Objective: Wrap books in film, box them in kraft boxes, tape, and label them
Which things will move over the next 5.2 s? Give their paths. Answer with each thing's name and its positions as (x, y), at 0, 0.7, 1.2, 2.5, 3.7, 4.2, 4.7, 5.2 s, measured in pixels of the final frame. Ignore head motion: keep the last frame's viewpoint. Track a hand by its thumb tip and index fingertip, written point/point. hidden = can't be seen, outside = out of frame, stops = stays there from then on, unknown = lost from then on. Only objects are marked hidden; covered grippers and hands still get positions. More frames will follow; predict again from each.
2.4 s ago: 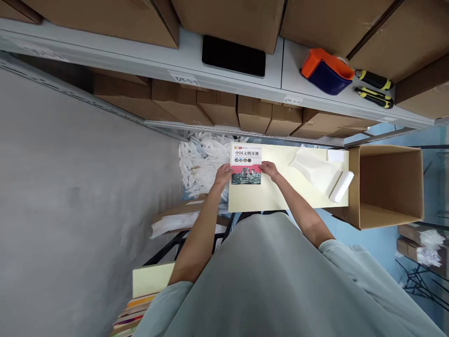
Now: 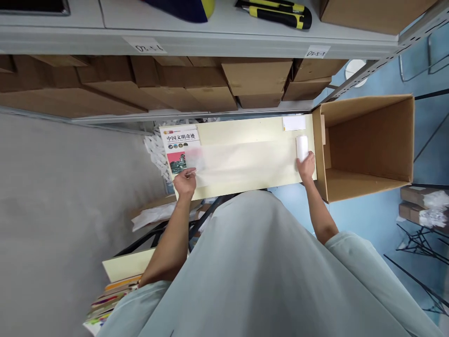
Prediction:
pink and white book: (182, 150) (182, 150) (185, 151) (216, 170) (220, 167) (245, 162) stops
right hand: (297, 159)/(307, 153) (223, 165)/(223, 158) (198, 179)/(196, 169) (227, 169)/(229, 171) (207, 192)/(213, 182) (256, 178)/(257, 181) (266, 173)/(264, 172) (257, 174)/(258, 179)

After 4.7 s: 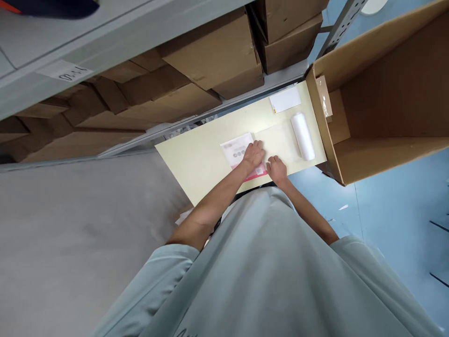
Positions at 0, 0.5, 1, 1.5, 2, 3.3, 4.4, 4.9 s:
slim yellow and black utility knife: outside outside outside outside outside (259, 143) (266, 158) (274, 175)
left hand: (263, 154)/(265, 154) (255, 156)/(259, 157) (248, 144)/(252, 141) (221, 104)/(230, 95) (173, 62)/(183, 40) (251, 152)/(257, 141) (253, 151)/(257, 141) (258, 151)/(258, 139)
right hand: (267, 165)/(265, 164) (258, 168)/(259, 173) (258, 168)/(261, 166) (242, 107)/(244, 104) outside (262, 148)/(260, 138) (270, 164)/(267, 154) (277, 182)/(275, 172)

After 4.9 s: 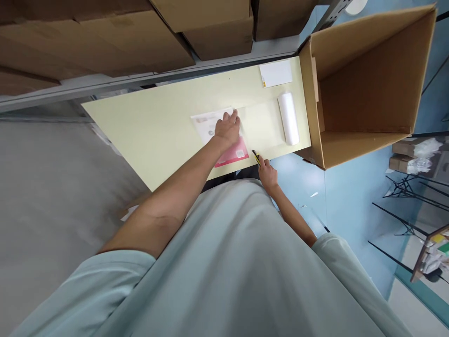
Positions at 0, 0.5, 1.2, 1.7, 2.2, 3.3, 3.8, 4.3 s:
pink and white book: (221, 137) (221, 137) (221, 137) (222, 138) (226, 138) (181, 153) (142, 139) (132, 128)
slim yellow and black utility knife: (258, 159) (265, 152) outside outside stops
left hand: (242, 131)/(242, 118) (237, 121)/(240, 98) (169, 45)/outside (208, 153)/(204, 151) (214, 145)/(209, 148) (162, 164)/(161, 163) (117, 153)/(121, 151) (102, 148)/(100, 143)
right hand: (261, 167)/(259, 157) (267, 158)/(266, 145) outside (248, 140)/(243, 136) (252, 138)/(246, 136) (197, 153)/(198, 153) (157, 139)/(164, 138) unknown

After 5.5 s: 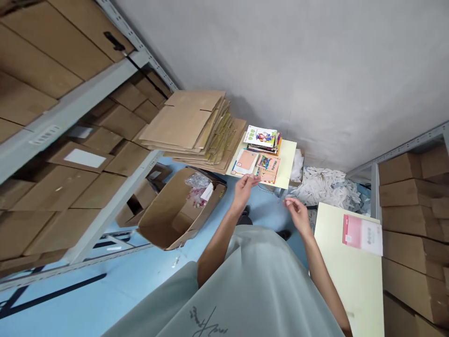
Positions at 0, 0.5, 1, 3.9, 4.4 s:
small kraft cardboard box: (181, 119) (181, 119) (177, 122) (355, 277) (353, 282)
left hand: (254, 173)/(257, 179) (169, 144)/(168, 146) (167, 149)/(172, 149) (359, 238)/(360, 236) (360, 253)/(361, 250)
right hand: (286, 201)/(283, 200) (191, 149)/(197, 151) (170, 129)/(181, 141) outside outside

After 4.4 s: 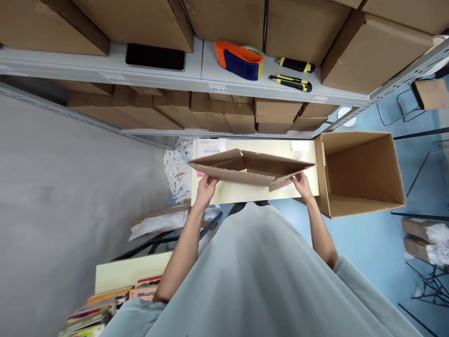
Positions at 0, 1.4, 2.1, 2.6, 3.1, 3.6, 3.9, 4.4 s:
small kraft cardboard box: (251, 168) (266, 171) (261, 166) (259, 169) (262, 165) (263, 163) (259, 163) (255, 165)
left hand: (218, 178)/(216, 175) (242, 175)/(242, 175) (228, 173)/(229, 164) (245, 182)/(248, 177) (248, 173)/(235, 151) (248, 173)/(236, 150) (241, 169)/(237, 160) (233, 164)/(235, 159)

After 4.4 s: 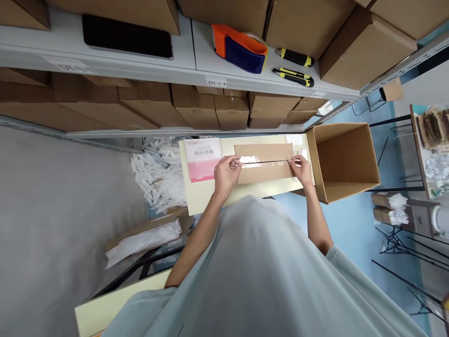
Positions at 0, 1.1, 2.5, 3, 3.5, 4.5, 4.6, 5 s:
orange and blue tape dispenser: (240, 49) (238, 47) (260, 167) (276, 166) (280, 168) (272, 183) (273, 189) (289, 171)
left hand: (241, 164)/(241, 159) (241, 65)/(247, 62) (231, 186)/(223, 167) (245, 198)/(256, 193) (260, 199)/(264, 188) (247, 187)/(239, 175) (249, 188)/(241, 175) (224, 175)/(214, 166)
right hand: (289, 158)/(291, 161) (251, 63)/(248, 49) (266, 178)/(266, 180) (278, 175)/(276, 176) (281, 180)/(278, 179) (277, 197)/(282, 190) (279, 199)/(285, 194) (292, 177)/(300, 176)

